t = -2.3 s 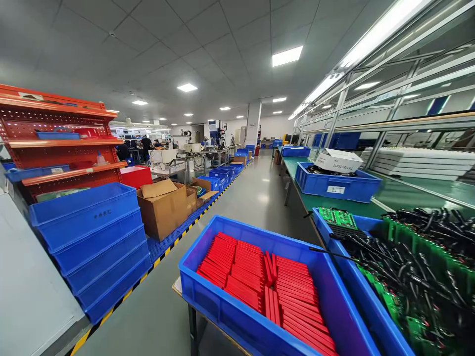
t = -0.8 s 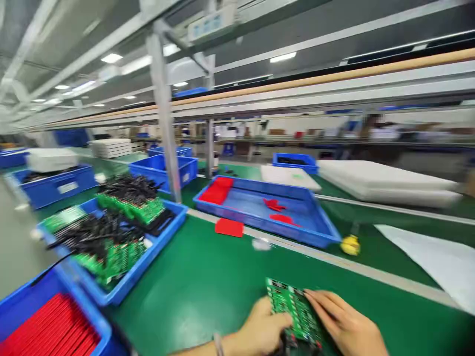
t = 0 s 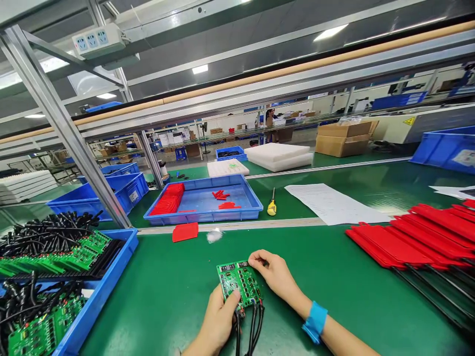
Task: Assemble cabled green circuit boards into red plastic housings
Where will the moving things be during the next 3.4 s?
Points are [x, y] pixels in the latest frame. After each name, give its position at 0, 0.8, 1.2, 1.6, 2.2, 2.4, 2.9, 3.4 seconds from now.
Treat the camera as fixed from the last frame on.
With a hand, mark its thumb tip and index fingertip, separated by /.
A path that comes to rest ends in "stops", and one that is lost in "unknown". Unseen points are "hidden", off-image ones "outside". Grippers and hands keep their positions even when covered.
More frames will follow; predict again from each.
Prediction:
green circuit board with black cables: [249, 283] [222, 259] [221, 265] [218, 265] [218, 265] [218, 265] [214, 255] [218, 253]
green circuit board with black cables: [229, 285] [206, 264] [206, 266] [205, 265] [206, 265] [205, 265] [198, 261] [199, 261]
left hand: [241, 289]/[242, 288] [215, 264]/[216, 265] [217, 265]/[217, 264] [217, 265]/[217, 264] [216, 265]/[216, 263] [217, 265]/[216, 263] [206, 259]/[207, 259] [201, 253]/[209, 260]
right hand: [250, 258]/[250, 266] [215, 229]/[216, 230] [212, 250]/[208, 252] [212, 251]/[209, 255] [212, 247]/[209, 249] [212, 248]/[210, 253] [214, 227]/[217, 231] [224, 236]/[225, 262]

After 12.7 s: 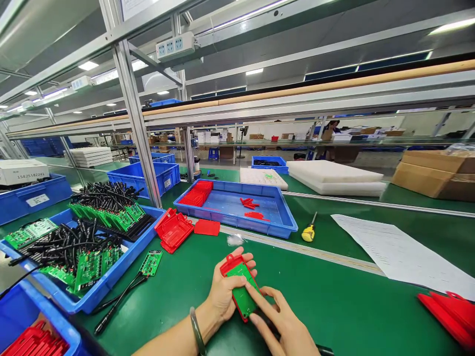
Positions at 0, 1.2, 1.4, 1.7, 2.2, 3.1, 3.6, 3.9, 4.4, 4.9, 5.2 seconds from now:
green circuit board with black cables: [244, 289] [230, 280] [231, 281] [230, 283] [232, 284] [232, 285] [233, 285] [234, 285] [241, 292] [253, 276] [254, 277]
red plastic housing shell: [237, 282] [227, 277] [228, 278] [226, 280] [229, 280] [229, 281] [230, 281] [232, 281] [238, 287] [252, 273] [253, 274]
left hand: [247, 281]/[241, 250] [230, 270]/[229, 256] [230, 271]/[229, 257] [228, 272]/[227, 258] [229, 273]/[230, 258] [231, 275]/[234, 261] [229, 266]/[233, 259] [229, 268]/[234, 261] [243, 285]/[254, 271] [264, 288]/[261, 282] [263, 289]/[261, 280]
right hand: [255, 312]/[247, 286] [248, 308]/[247, 325] [247, 308]/[243, 327] [242, 306]/[241, 331] [247, 317]/[249, 338] [238, 318]/[232, 336] [254, 308]/[250, 316] [254, 300]/[252, 329] [253, 303]/[248, 303] [259, 298]/[256, 289] [258, 300]/[256, 290]

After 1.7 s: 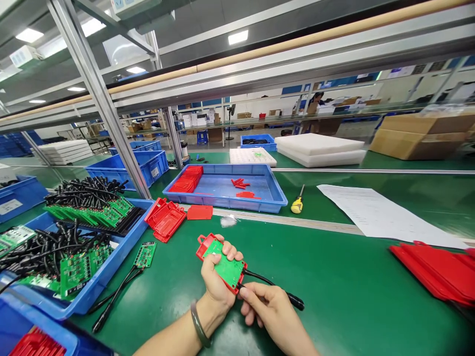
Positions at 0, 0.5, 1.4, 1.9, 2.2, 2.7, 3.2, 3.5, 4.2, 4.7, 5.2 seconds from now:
green circuit board with black cables: [225, 265] [227, 266] [227, 268] [228, 267] [229, 267] [236, 273] [248, 255] [248, 256] [251, 259] [271, 262] [273, 263]
red plastic housing shell: [221, 263] [224, 264] [224, 265] [225, 265] [226, 264] [233, 269] [246, 252] [247, 253] [251, 255] [272, 259] [274, 261]
left hand: [222, 256]/[220, 242] [223, 257]/[223, 242] [224, 259]/[228, 244] [222, 250]/[227, 242] [222, 252]/[228, 244] [237, 266]/[248, 250] [258, 266]/[256, 259] [257, 266]/[255, 257] [261, 274]/[257, 259] [268, 277]/[258, 273] [270, 278]/[257, 274]
right hand: [238, 285]/[239, 307] [243, 295]/[247, 312] [235, 297]/[230, 313] [250, 285]/[246, 292] [249, 279]/[249, 304] [249, 282]/[244, 282] [255, 276]/[251, 266] [254, 276]/[251, 266] [256, 269]/[253, 268] [265, 263]/[258, 254] [265, 265]/[261, 262]

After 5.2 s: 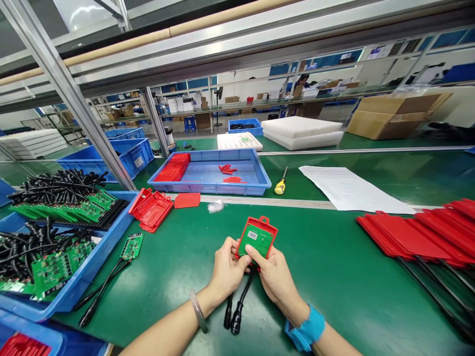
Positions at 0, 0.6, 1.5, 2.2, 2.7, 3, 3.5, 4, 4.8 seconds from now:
green circuit board with black cables: [256, 242] [247, 246] [230, 236] [238, 240] hidden hidden hidden hidden hidden
red plastic housing shell: [257, 240] [247, 244] [231, 234] [239, 239] [250, 256] [251, 256] [251, 253] [258, 256] [244, 255]
flat red plastic lid: [187, 200] [187, 200] [185, 201] [272, 202] [256, 255] [256, 254] [255, 253] [262, 256] [261, 262]
left hand: [253, 256]/[242, 253] [256, 263]/[255, 252] [233, 250]/[240, 243] [246, 252]/[244, 240] [239, 242]/[253, 253] [239, 243]/[253, 254] [245, 249]/[256, 244] [251, 256]/[259, 255] unknown
right hand: [248, 245]/[245, 242] [241, 249]/[235, 246] [189, 198]/[192, 195] [292, 207]/[293, 200] [260, 231]/[258, 231] [260, 230]/[258, 230] [261, 231]/[256, 226] [263, 232]/[255, 244] [264, 263]/[245, 247]

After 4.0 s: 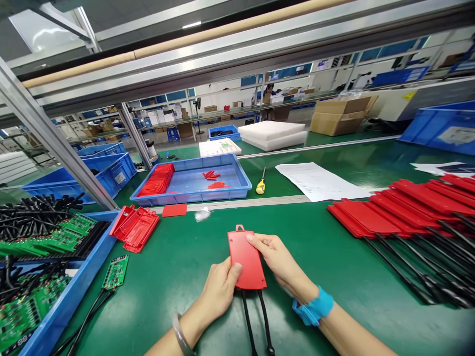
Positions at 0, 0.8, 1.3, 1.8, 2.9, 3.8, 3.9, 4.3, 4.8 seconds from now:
red plastic housing shell: [246, 259] [230, 262] [228, 266] [226, 270] [227, 269] [219, 248] [224, 250] [222, 258] [224, 259]
flat red plastic lid: [246, 260] [246, 268] [242, 273] [239, 277] [230, 268] [219, 246] [224, 249] [219, 258] [221, 258]
right hand: [246, 234]/[242, 248] [247, 267]/[231, 253] unknown

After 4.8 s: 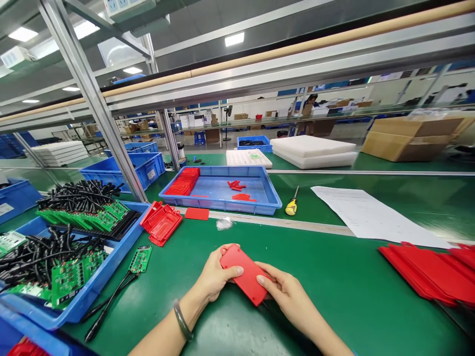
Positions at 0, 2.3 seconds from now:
green circuit board with black cables: [140, 259] [235, 270]
left hand: [247, 269]/[239, 247] [180, 272]/[185, 257]
right hand: [257, 274]/[247, 261] [228, 283]/[210, 280]

